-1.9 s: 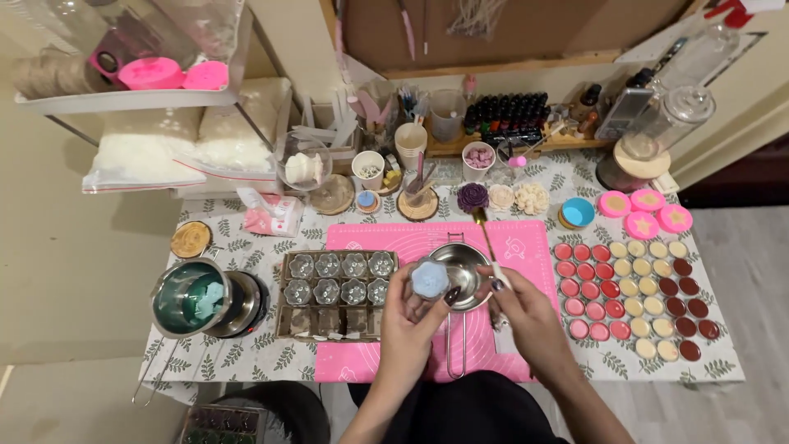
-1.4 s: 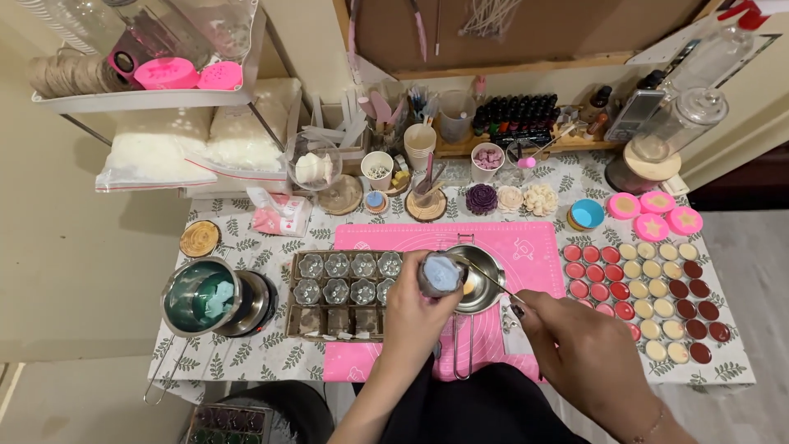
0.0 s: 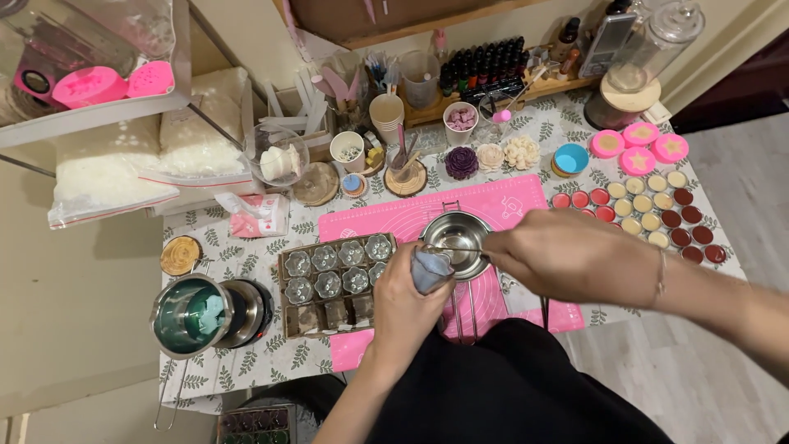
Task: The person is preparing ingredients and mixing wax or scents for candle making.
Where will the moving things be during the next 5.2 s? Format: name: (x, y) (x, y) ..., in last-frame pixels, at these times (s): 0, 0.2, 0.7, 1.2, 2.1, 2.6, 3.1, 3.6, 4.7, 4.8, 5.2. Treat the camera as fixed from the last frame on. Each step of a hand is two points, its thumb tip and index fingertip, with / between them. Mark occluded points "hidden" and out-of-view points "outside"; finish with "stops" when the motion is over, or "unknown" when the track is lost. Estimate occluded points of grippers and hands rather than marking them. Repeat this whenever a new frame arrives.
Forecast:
small flower-shaped glass cup: (430, 269) (432, 271) (441, 270) (452, 264) (448, 250) (455, 248) (442, 252) (430, 259) (441, 258) (442, 257) (449, 254)
gold spoon with white handle: (459, 249) (458, 246) (467, 235) (481, 230) (479, 236) (497, 247) (485, 260) (502, 240) (484, 234) (489, 233) hidden
light blue wax chunk: (432, 265) (433, 267) (443, 267) (455, 261) (452, 248) (468, 246) (450, 251) (433, 258) (445, 255) (448, 254) (457, 249)
left hand: (453, 274)/(424, 244) (453, 275)/(424, 245) (462, 278)/(442, 253) (472, 278)/(461, 253) (463, 263)/(452, 235) (456, 265)/(448, 237) (454, 271)/(442, 241) (448, 276)/(444, 252) (453, 269)/(442, 253) (455, 270)/(445, 248) (464, 266)/(452, 241)
right hand: (489, 261)/(497, 258) (487, 251)/(497, 251) (493, 237)/(508, 240) (495, 238)/(499, 250) (485, 242)/(494, 257) (502, 254)/(511, 272) (499, 272)/(498, 278) (515, 244)/(500, 238) (502, 261)/(503, 260) (499, 255)/(496, 254) (491, 280)/(485, 270)

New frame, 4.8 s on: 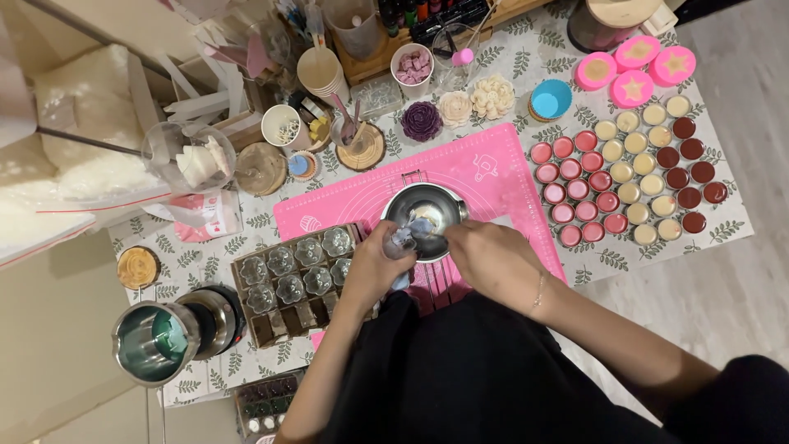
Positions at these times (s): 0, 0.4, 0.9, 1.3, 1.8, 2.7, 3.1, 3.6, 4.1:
light blue wax chunk: (403, 237) (412, 231) (415, 230) stops
right hand: (453, 244)/(451, 240) (450, 267)/(442, 256) (446, 268)/(440, 255) (459, 250)/(458, 244) (461, 235)/(458, 232) (437, 259)/(439, 254) (441, 257)/(438, 248) (436, 259)/(432, 252) (439, 263)/(432, 252)

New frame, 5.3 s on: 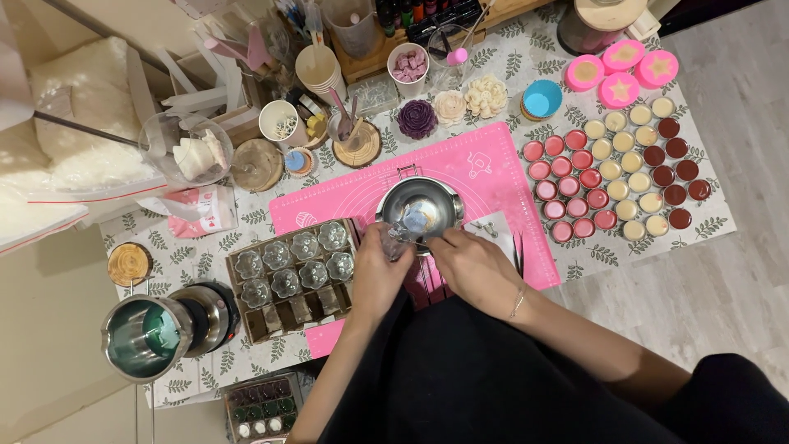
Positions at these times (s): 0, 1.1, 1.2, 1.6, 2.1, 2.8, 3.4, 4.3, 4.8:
small flower-shaped glass cup: (396, 241) (392, 239) (389, 238) (358, 239) (357, 238) (355, 227) (373, 225) (144, 313) (328, 296)
gold spoon with white handle: hidden (431, 231) (433, 225) (445, 224) (435, 227) (417, 247) (422, 238) (467, 231) (441, 241)
left hand: (411, 246)/(389, 227) (410, 247)/(384, 224) (408, 248)/(384, 223) (374, 247)/(355, 224) (323, 261)/(359, 230) (347, 261)/(331, 218) (373, 262)/(352, 215) (115, 367)/(37, 351) (303, 332)/(286, 295)
right hand: (438, 257)/(433, 245) (453, 243)/(447, 229) (457, 238)/(449, 224) (467, 235)/(466, 228) (451, 242)/(447, 227) (452, 268)/(444, 256) (457, 260)/(450, 249) (474, 240)/(475, 225) (445, 254)/(451, 242)

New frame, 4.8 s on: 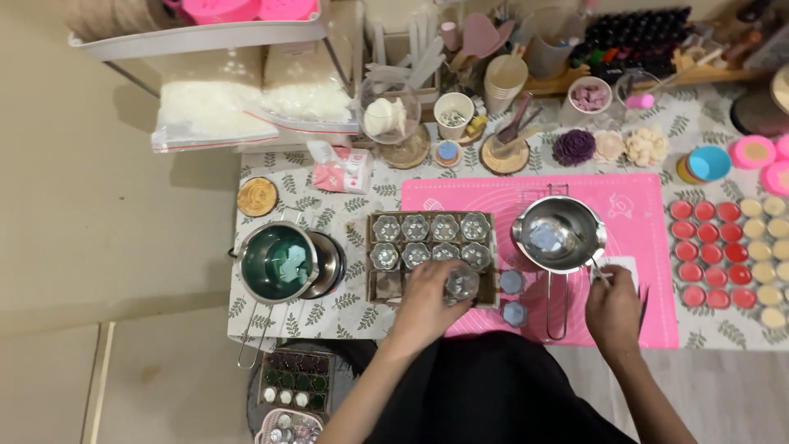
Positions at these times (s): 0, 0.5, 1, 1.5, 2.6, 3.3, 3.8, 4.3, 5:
small flower-shaped glass cup: (461, 284) (486, 285) (481, 282) (476, 280) (476, 280) (476, 280) (476, 280) (476, 280) hidden
small flower-shaped glass cup: (510, 282) (510, 282) (510, 282) (510, 282) (510, 282) (510, 282) (510, 282) (519, 274) (534, 258)
gold spoon with white handle: (595, 266) (602, 257) (624, 246) (632, 254) (609, 245) (610, 250) (613, 252) (610, 248) (597, 251)
light blue wax chunk: (546, 238) (546, 238) (546, 238) (558, 237) (562, 219) (563, 227) (551, 233) stops
left hand: (466, 303)/(459, 264) (510, 291)/(504, 257) (548, 239)/(550, 228) (556, 250)/(559, 227) (544, 216)/(563, 223) (560, 241)/(564, 213) (532, 238)/(516, 239) (508, 277)/(504, 270) (522, 250)/(524, 242)
right hand: (599, 280)/(605, 271) (609, 266)/(614, 258) (631, 254)/(633, 245) (637, 262)/(637, 250) (626, 264)/(624, 253) (627, 266)/(626, 256) (631, 269)/(626, 258) (624, 263)/(615, 253) (605, 265)/(600, 256)

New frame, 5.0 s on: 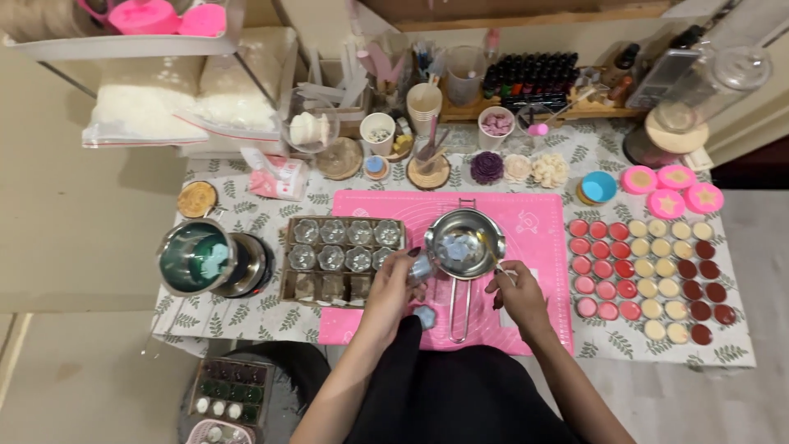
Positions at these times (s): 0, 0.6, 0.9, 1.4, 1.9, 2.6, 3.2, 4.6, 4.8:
small flower-shaped glass cup: (420, 266) (409, 235) (412, 224) (415, 223) (423, 220) (426, 217) (429, 226) (429, 236) (434, 234)
gold spoon with white handle: (493, 264) (486, 255) (479, 245) (440, 222) (443, 229) (449, 219) (450, 228) (449, 242) (455, 239)
left hand: (409, 259)/(416, 252) (394, 220)/(418, 224) (394, 202)/(423, 215) (398, 202)/(423, 212) (406, 198)/(419, 212) (413, 199)/(417, 216) (423, 207)/(422, 222) (424, 216)/(438, 229) (431, 218)/(442, 230)
right hand: (498, 277)/(497, 269) (491, 262)/(483, 257) (496, 263)/(486, 249) (458, 262)/(460, 231) (453, 259)/(455, 230) (469, 232)/(465, 236) (470, 231)/(470, 242) (463, 243)/(453, 253) (465, 243)/(457, 252)

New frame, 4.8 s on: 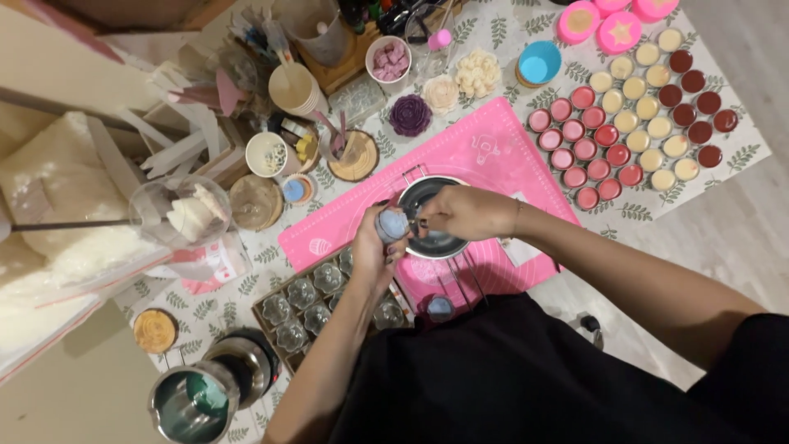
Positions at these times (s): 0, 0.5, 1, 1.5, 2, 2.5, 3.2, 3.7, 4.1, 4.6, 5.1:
small flower-shaped glass cup: (392, 224) (400, 220) (399, 220) (400, 221) (411, 230) (410, 232) (409, 220) (419, 222) (416, 214) (410, 218) (419, 220)
gold spoon with white handle: (415, 223) (423, 221) (425, 216) (426, 219) (435, 221) (428, 219) (428, 212) (438, 207) (438, 208) (456, 205) (448, 218)
left hand: (379, 207)/(399, 212) (392, 201)/(412, 212) (397, 193)/(411, 221) (393, 195)/(408, 214) (417, 207)/(423, 233) (417, 210)/(423, 230) (409, 199)/(419, 223) (418, 202)/(426, 225) (407, 193)/(418, 212) (400, 197)/(413, 212) (405, 201)/(419, 207)
right hand: (428, 223)/(425, 234) (435, 226)/(430, 236) (442, 220)/(436, 231) (442, 222)/(437, 232) (447, 223)/(443, 228) (443, 214)/(446, 217) (445, 212)/(446, 211) (452, 209)/(461, 213) (452, 210)/(452, 210) (467, 213)/(461, 210) (468, 233)/(466, 227)

